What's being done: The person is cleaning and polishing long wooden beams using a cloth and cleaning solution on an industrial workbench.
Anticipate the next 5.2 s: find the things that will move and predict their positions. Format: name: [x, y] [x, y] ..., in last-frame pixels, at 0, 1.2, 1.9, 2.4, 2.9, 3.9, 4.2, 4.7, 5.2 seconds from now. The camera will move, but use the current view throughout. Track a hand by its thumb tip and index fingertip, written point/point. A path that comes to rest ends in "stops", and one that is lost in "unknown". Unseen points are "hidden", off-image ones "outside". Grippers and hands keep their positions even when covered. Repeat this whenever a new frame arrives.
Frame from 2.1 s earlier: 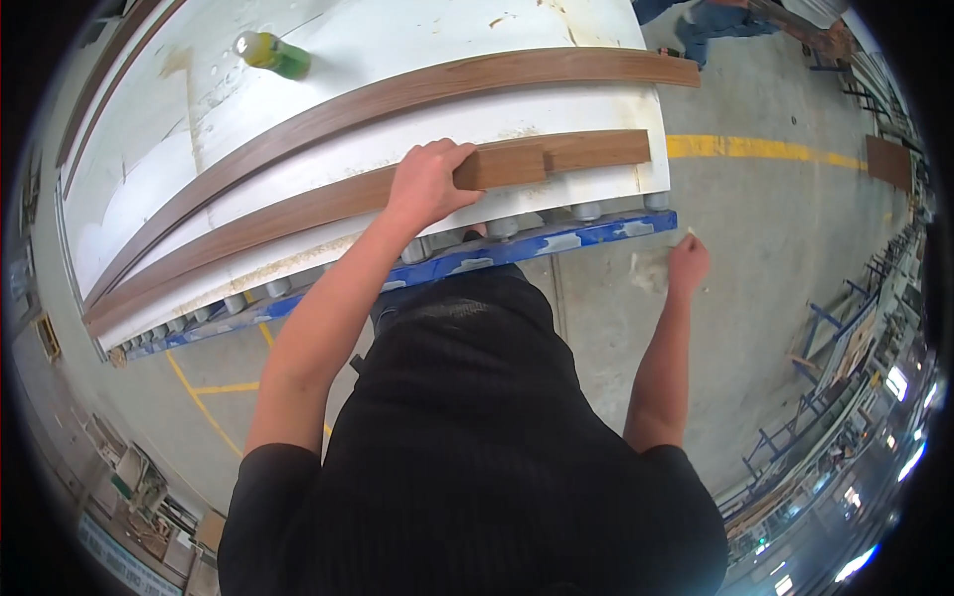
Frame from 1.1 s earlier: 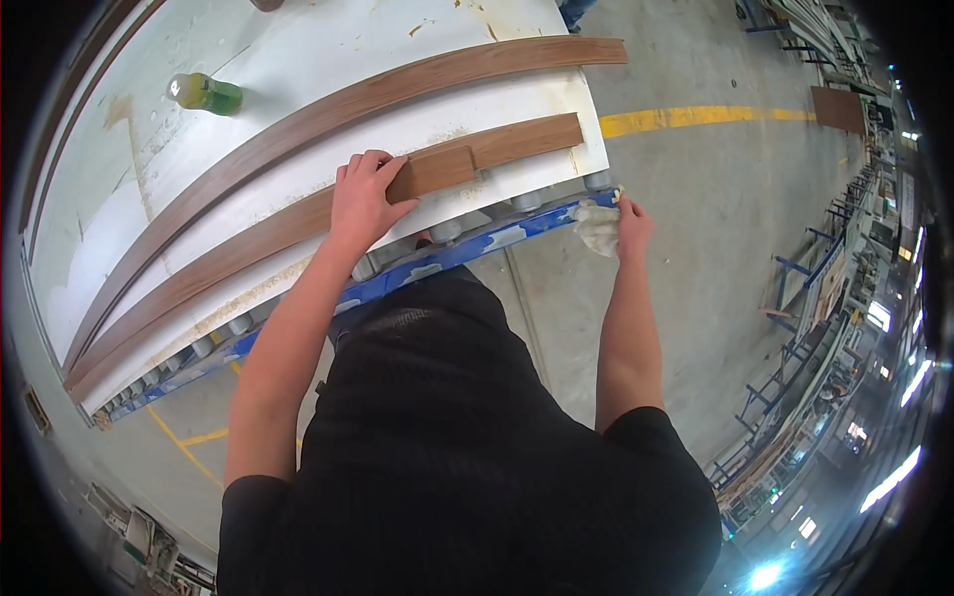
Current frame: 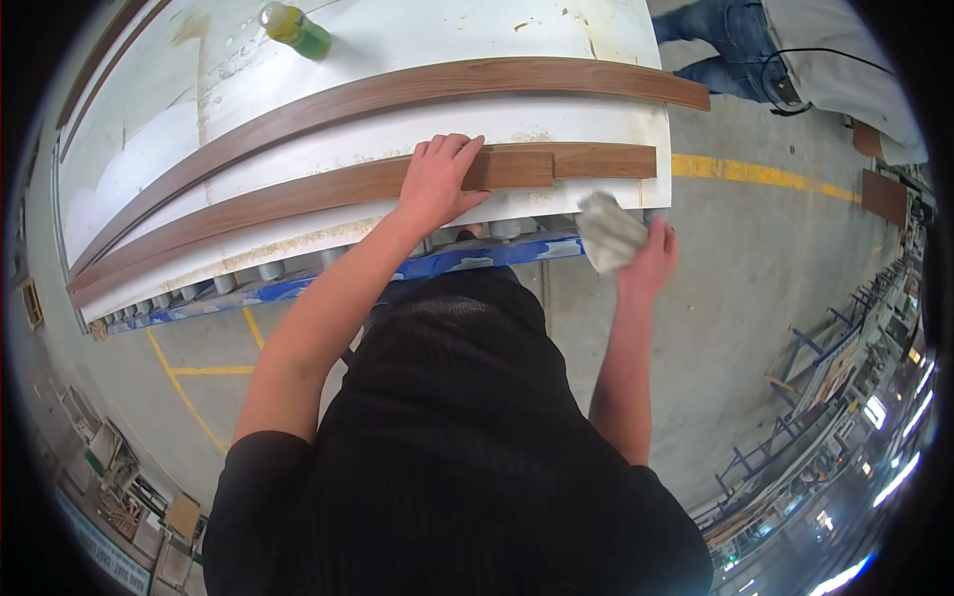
grey wiping cloth: [610, 232] [454, 183] [292, 187] [588, 176] [578, 185] [647, 100] [511, 89] [498, 116] [510, 125]
long brown wooden beam: [241, 210] [247, 205] [245, 212] [255, 205] [262, 185] [244, 130] [245, 138] [243, 141] [240, 159]
left hand: [480, 195]/[482, 142] [355, 202]/[333, 158] [270, 222]/[246, 188] [212, 239]/[189, 211] [198, 236]/[172, 211] [160, 165]/[158, 152] [203, 172]/[200, 142] [212, 182]/[208, 144] [223, 180]/[215, 159]
right hand: [657, 219]/[652, 218] [494, 185]/[490, 149] [309, 204]/[304, 171] [605, 192]/[616, 185] [598, 171]/[599, 156] [680, 113]/[696, 95] [543, 64]/[535, 68] [520, 76]/[530, 97] [535, 72]/[546, 98]

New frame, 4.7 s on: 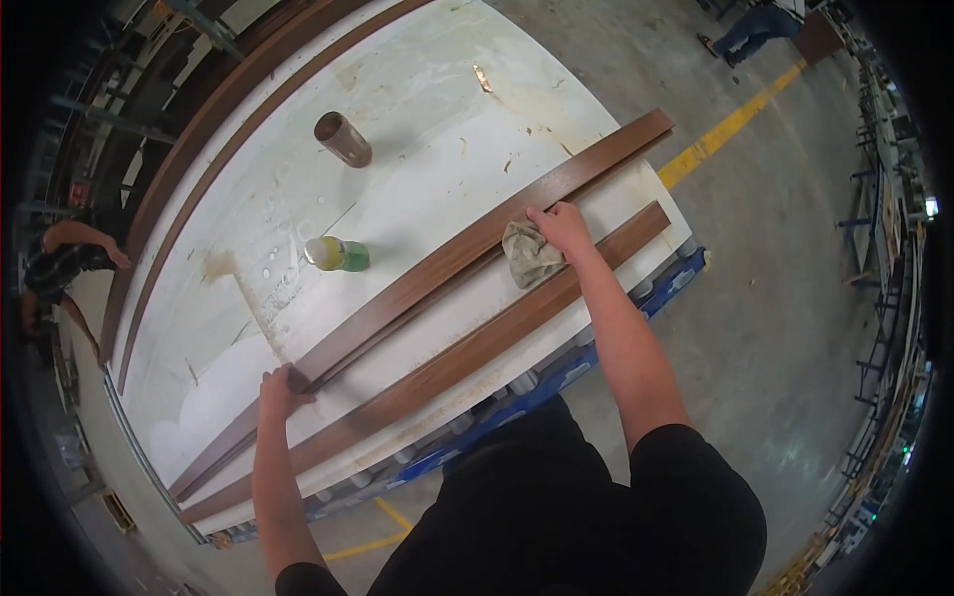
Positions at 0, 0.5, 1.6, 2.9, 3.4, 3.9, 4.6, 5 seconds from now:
grey wiping cloth: [529, 252] [541, 252] [279, 452] [427, 352] [584, 238] [643, 207] [628, 218] [614, 226]
long brown wooden beam: [322, 359] [322, 376] [306, 378] stops
long brown wooden beam: [346, 431] [346, 431] [346, 431] [347, 424] [357, 413] [348, 417] stops
left hand: [311, 403]/[290, 371] [320, 398]/[304, 382] [279, 475]/[256, 461] [331, 456]/[307, 432] [318, 466]/[294, 438] stops
right hand: [527, 211]/[542, 222] [536, 201]/[554, 214] [300, 464]/[289, 455] [424, 375]/[418, 359] [582, 245]/[598, 224] [626, 223]/[644, 204] [596, 232]/[618, 214] [587, 236]/[612, 217]

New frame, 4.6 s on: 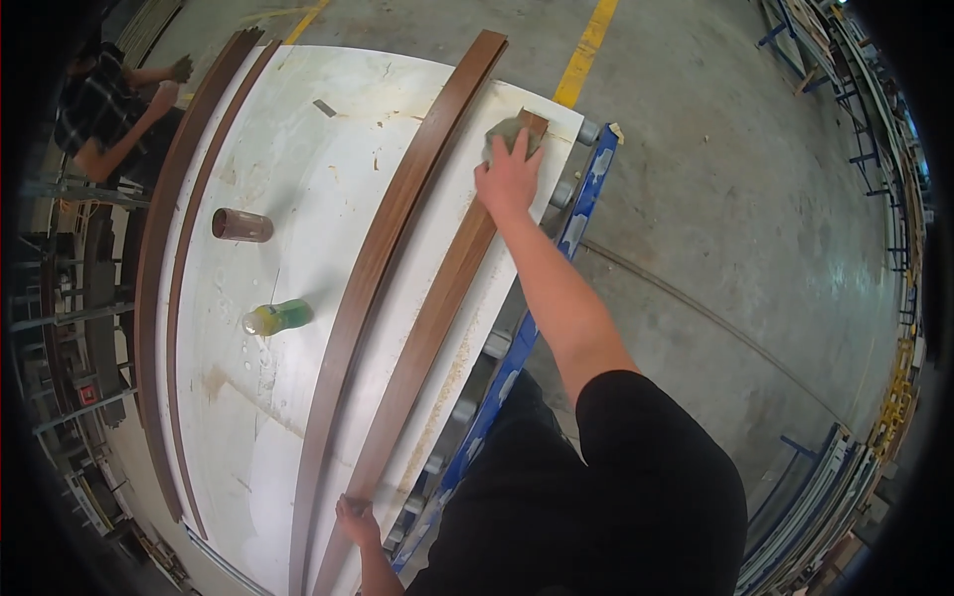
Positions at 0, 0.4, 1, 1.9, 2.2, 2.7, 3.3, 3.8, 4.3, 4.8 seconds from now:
grey wiping cloth: [507, 140] [498, 155] [432, 288] [366, 474] [353, 484] [422, 326] [379, 418] [330, 529] [361, 457] [360, 459]
long brown wooden beam: [373, 459] [373, 458] [373, 463] [361, 490] [368, 472] [378, 466] [371, 479] [348, 522] [356, 510] [366, 485]
left hand: [371, 508]/[342, 493] [371, 508]/[342, 495] [375, 501]/[346, 488] [361, 546]/[333, 541] [360, 546]/[338, 542] [362, 545]/[338, 536] [360, 540]/[334, 534] [357, 534]/[330, 533] [353, 541]/[329, 534] [356, 544]/[335, 540]
right hand: [485, 170]/[496, 143] [478, 179]/[492, 148] [427, 320]/[425, 293] [393, 484]/[361, 472] [377, 497]/[351, 480] [415, 347]/[423, 317] [385, 435]/[377, 417] [340, 533]/[330, 523] [365, 462]/[357, 454] [370, 471]/[361, 462]

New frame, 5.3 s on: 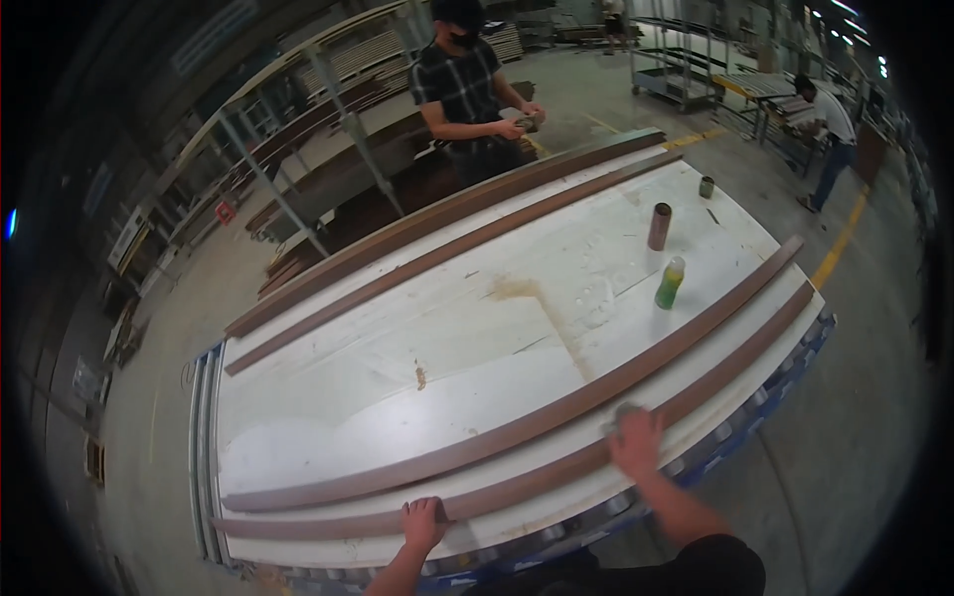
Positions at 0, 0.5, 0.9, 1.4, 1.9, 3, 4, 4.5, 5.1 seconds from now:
grey wiping cloth: [625, 422] [547, 460] [398, 506] [544, 467] [580, 450] [439, 501] [330, 522] [398, 516] [341, 524]
long brown wooden beam: [601, 453] [597, 455] [587, 459] [584, 462] [613, 439] [373, 524] [320, 531] [339, 523] [320, 522]
left hand: [455, 524]/[439, 503] [349, 540]/[341, 529] [325, 538]/[315, 516] [351, 546]/[342, 522] [341, 542]/[334, 518] [284, 541]/[270, 515] stops
right hand: [612, 437]/[621, 421] [550, 496]/[538, 457] [396, 529]/[403, 504] [534, 481]/[546, 462] [577, 462]/[584, 440] [445, 517]/[435, 492] [339, 541]/[329, 518] [403, 534]/[395, 506] [348, 540]/[339, 516]

